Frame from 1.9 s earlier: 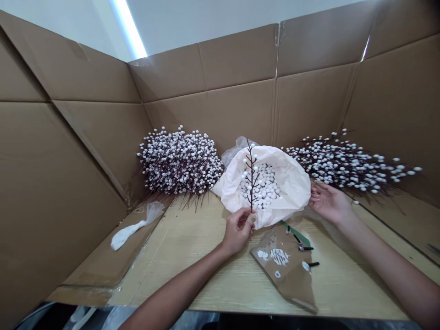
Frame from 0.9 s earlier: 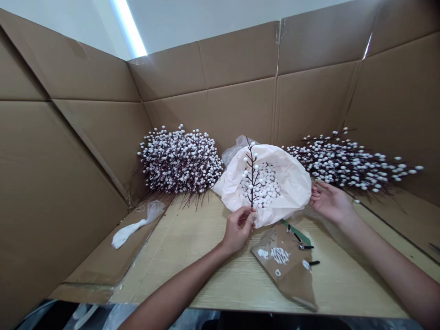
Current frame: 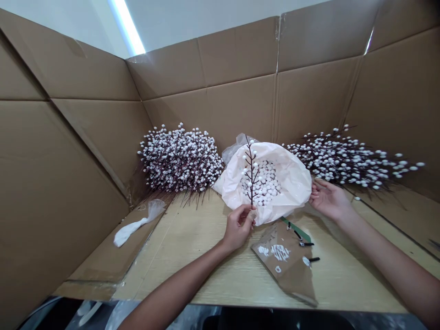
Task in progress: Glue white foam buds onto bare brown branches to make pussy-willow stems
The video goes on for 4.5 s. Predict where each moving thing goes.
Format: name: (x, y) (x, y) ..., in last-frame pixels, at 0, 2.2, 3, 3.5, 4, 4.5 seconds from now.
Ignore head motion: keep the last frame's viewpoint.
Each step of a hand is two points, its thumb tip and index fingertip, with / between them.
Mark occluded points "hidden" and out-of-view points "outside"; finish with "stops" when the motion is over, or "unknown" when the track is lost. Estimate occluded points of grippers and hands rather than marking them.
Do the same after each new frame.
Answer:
brown branch with white buds: hidden hidden (346, 130) (307, 130) (286, 137) (283, 143)

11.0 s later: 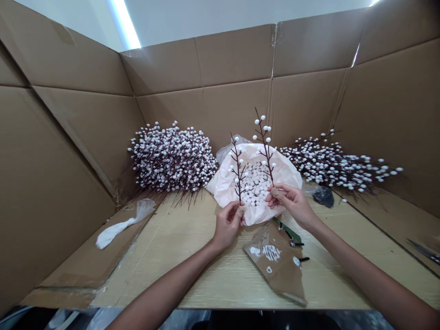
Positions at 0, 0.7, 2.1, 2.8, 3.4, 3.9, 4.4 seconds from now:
brown branch with white buds: (265, 148) (265, 149) (263, 149) (262, 150) (262, 150) (263, 148) (305, 150)
right hand: (272, 191)/(269, 192) (272, 191)/(269, 193) (271, 191)/(269, 193) (271, 191)/(268, 193) (271, 191)/(268, 193) (272, 190)/(269, 192) (315, 189)/(309, 191)

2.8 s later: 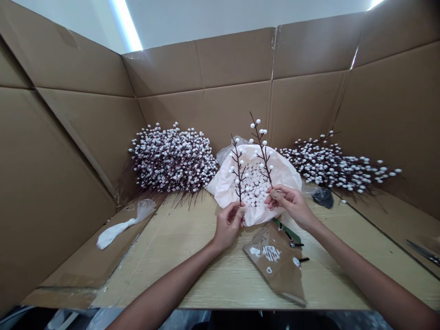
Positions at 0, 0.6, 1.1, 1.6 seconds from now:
brown branch with white buds: (262, 151) (262, 151) (263, 149) (305, 152)
right hand: (271, 192)/(268, 194) (271, 192)/(268, 194) (272, 190)/(269, 193) (314, 190)/(309, 192)

